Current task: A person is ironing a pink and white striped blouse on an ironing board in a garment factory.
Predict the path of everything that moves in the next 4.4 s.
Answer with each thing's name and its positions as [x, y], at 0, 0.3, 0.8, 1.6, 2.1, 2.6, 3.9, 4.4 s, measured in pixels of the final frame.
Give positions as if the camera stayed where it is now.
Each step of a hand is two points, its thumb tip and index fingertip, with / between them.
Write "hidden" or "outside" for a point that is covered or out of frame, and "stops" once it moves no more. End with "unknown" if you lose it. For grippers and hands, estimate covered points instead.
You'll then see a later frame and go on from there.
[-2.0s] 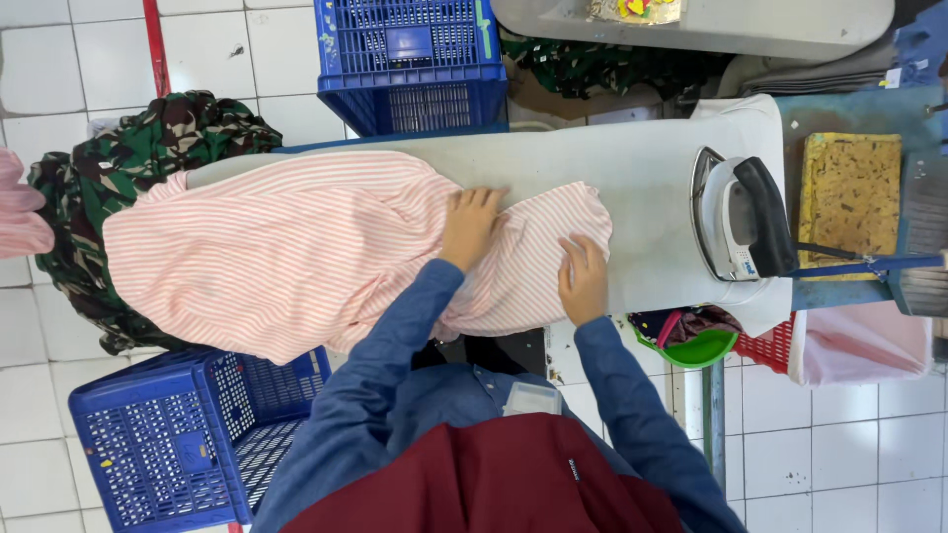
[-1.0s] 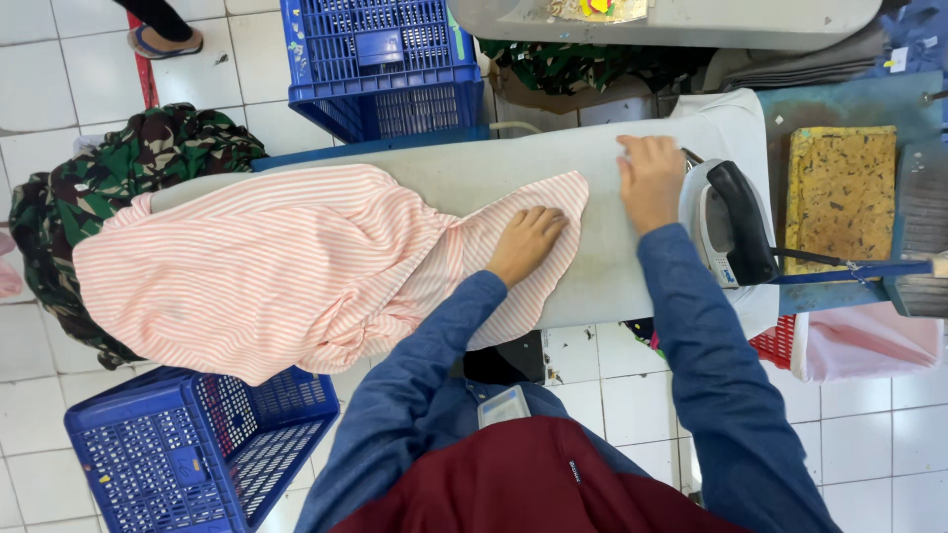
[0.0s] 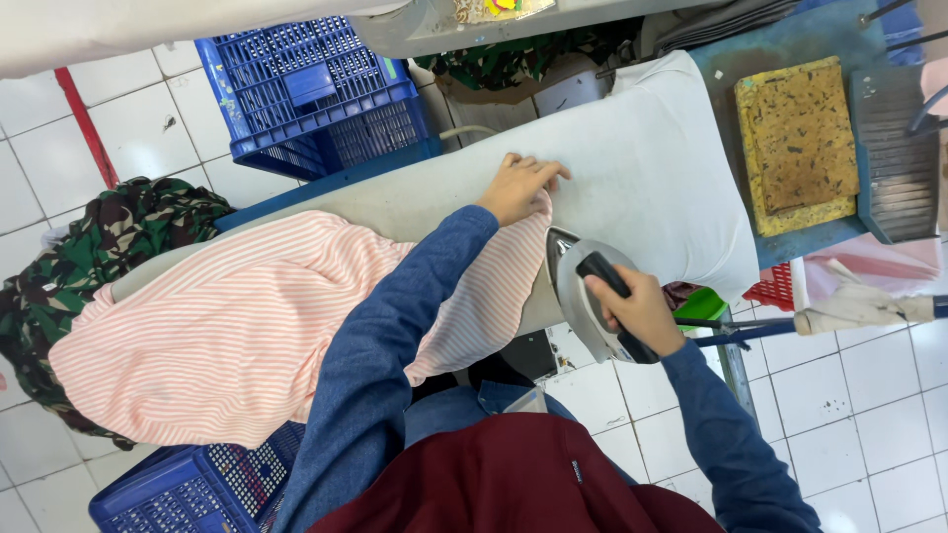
steam iron with black handle: [595, 296] [579, 257] [596, 184] [450, 211] [494, 237] [573, 238] [639, 206] [626, 214]
left hand: [551, 218]/[573, 181] [470, 257]/[445, 219] [433, 239]/[427, 244] [363, 260]/[355, 252] [356, 236]/[356, 243] [355, 233]/[350, 236] [501, 345]/[494, 317] [510, 339]/[502, 308]
right hand: [590, 288]/[600, 306] [561, 252]/[578, 260] [575, 209]/[589, 199] [428, 267]/[444, 245] [479, 287]/[496, 268] [558, 260]/[566, 245] [492, 274]/[486, 226] [603, 200]/[617, 222]

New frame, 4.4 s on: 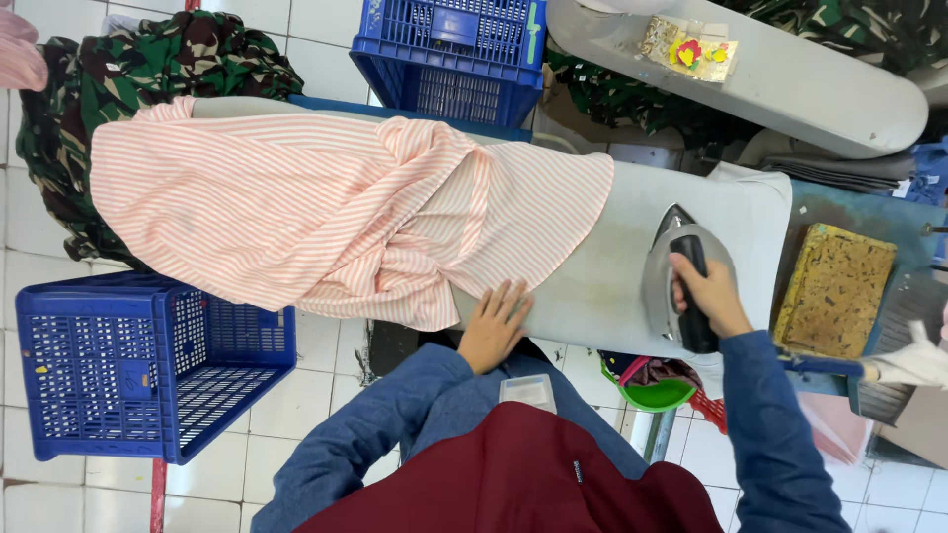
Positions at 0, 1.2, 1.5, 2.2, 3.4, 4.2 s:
pink and white striped blouse: [341, 219] [327, 209] [327, 209] [312, 211] [324, 214] [324, 209]
steam iron with black handle: [686, 281] [525, 288] [627, 297] [674, 279] [674, 276] [497, 308]
left hand: [529, 336]/[538, 306] [461, 295]/[478, 199] [467, 296]/[458, 248] [377, 255]/[380, 247] [438, 332]/[447, 312] [429, 341]/[433, 320]
right hand: [670, 260]/[670, 284] [510, 322]/[538, 323] [618, 297]/[634, 315] [535, 239]/[525, 205] [681, 257]/[685, 280] [470, 335]/[499, 330]

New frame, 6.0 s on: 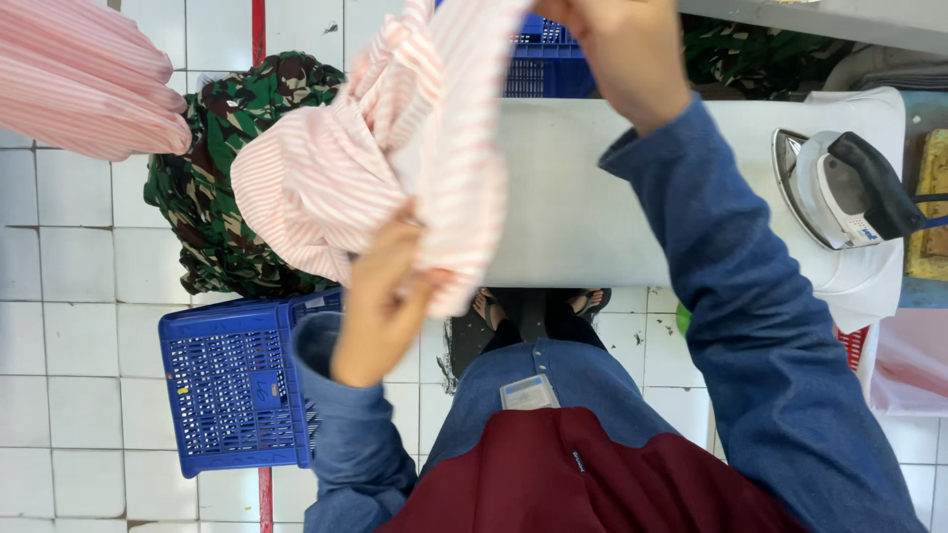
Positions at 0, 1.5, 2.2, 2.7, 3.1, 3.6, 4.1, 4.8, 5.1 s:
pink and white striped blouse: [378, 163] [495, 194] [484, 197] [477, 190] [468, 193] [464, 195] [500, 183] [540, 159] [554, 158]
steam iron with black handle: [837, 188] [837, 188] [841, 195] [812, 267] [753, 280] [670, 275] [731, 304] [737, 269] [746, 206]
left hand: [436, 269]/[450, 282] [621, 276]/[634, 265] [697, 269]/[703, 264] [694, 273]/[707, 266] [613, 277]/[625, 270] [581, 283]/[585, 273] [690, 162]/[706, 136] [733, 148]/[731, 144] [713, 131]/[724, 115]

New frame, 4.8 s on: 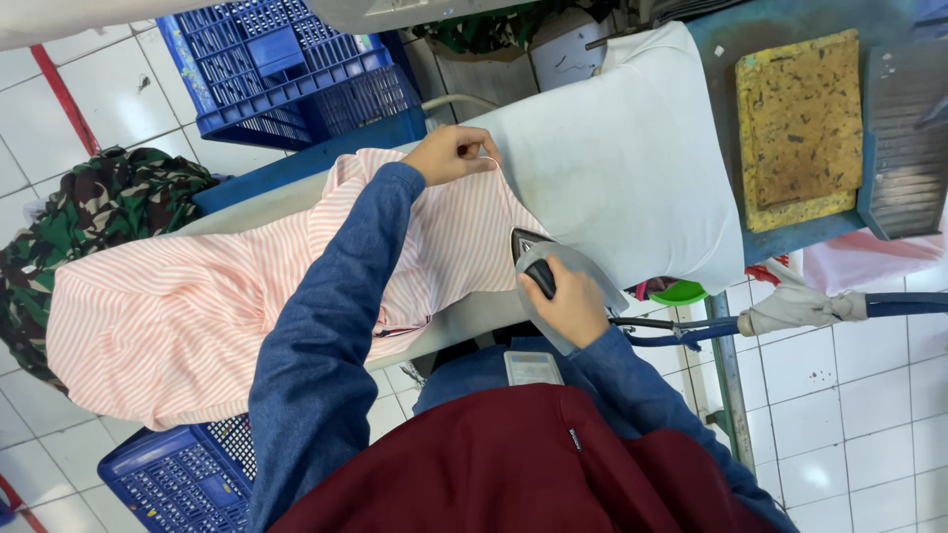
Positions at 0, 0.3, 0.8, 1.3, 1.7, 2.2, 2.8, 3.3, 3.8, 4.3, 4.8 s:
pink and white striped blouse: [267, 296] [278, 293] [290, 285] [289, 299] [266, 322] [242, 312] [224, 320] [244, 309] [236, 324] [256, 325] [51, 453]
steam iron with black handle: [563, 281] [545, 219] [648, 177] [648, 177] [638, 185] [507, 326] [476, 261] [517, 229] [505, 187] [654, 172] [663, 157]
left hand: [498, 173]/[496, 167] [469, 163]/[468, 145] [439, 323]/[438, 316] [443, 344]/[441, 335] [422, 207]/[422, 194] [410, 170]/[389, 163] [380, 152]/[380, 155] [378, 160]/[379, 160] [263, 209]/[257, 192] [155, 308]/[112, 289] outside
right hand: [524, 283]/[546, 280] [507, 215]/[532, 211] [563, 225]/[567, 214] [594, 303]/[605, 288] [593, 176]/[598, 177] [452, 347]/[470, 344] [402, 271]/[422, 266] [443, 255]/[458, 244] [436, 215]/[450, 207] [605, 174]/[599, 139] [229, 254]/[230, 245]

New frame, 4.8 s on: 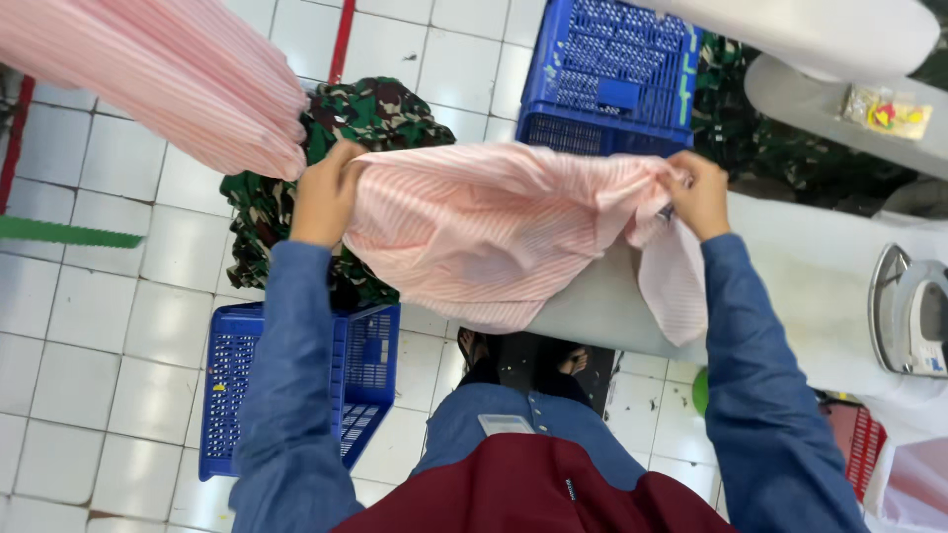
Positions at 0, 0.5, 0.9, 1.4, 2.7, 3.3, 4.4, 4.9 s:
pink and white striped blouse: [504, 230] [495, 228] [526, 272] [526, 261] [433, 150] [238, 171] [459, 231] [521, 231]
left hand: [363, 168]/[365, 173] [709, 353]/[703, 343] [487, 305]/[499, 296] [430, 294]/[432, 262] [356, 119]/[348, 117] [271, 234]/[253, 240] [583, 305]/[581, 294] [539, 240]/[549, 217]
right hand: [656, 179]/[662, 173] outside [514, 289]/[504, 277] [573, 327]/[573, 319] [498, 133]/[501, 129] [347, 107]/[357, 99] [619, 169]/[615, 171] [698, 250]/[688, 266]

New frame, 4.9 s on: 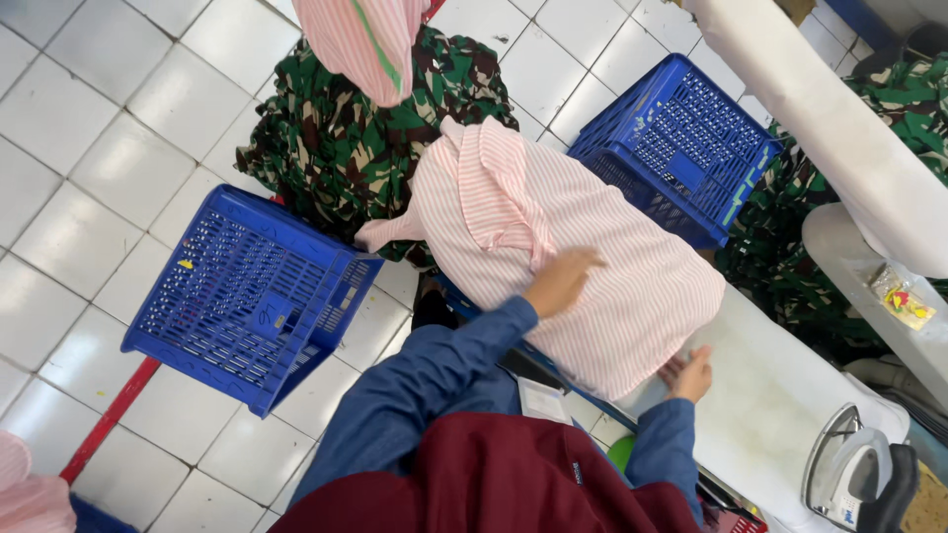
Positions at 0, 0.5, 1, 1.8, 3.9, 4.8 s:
pink and white striped blouse: [578, 259] [566, 257] [586, 268] [563, 265] [581, 261] [567, 210]
steam iron with black handle: [849, 471] [849, 471] [849, 471] [849, 471] [745, 417] [480, 205]
left hand: [599, 277]/[620, 261] [486, 139]/[475, 132] [433, 227]/[431, 228] [390, 202]/[401, 192] [475, 135]/[485, 136] [372, 172]/[381, 166]
right hand: [716, 345]/[695, 354] [641, 363]/[644, 366] [685, 373]/[692, 385] [689, 384]/[689, 402] [780, 384]/[769, 417] [437, 159]/[462, 173]

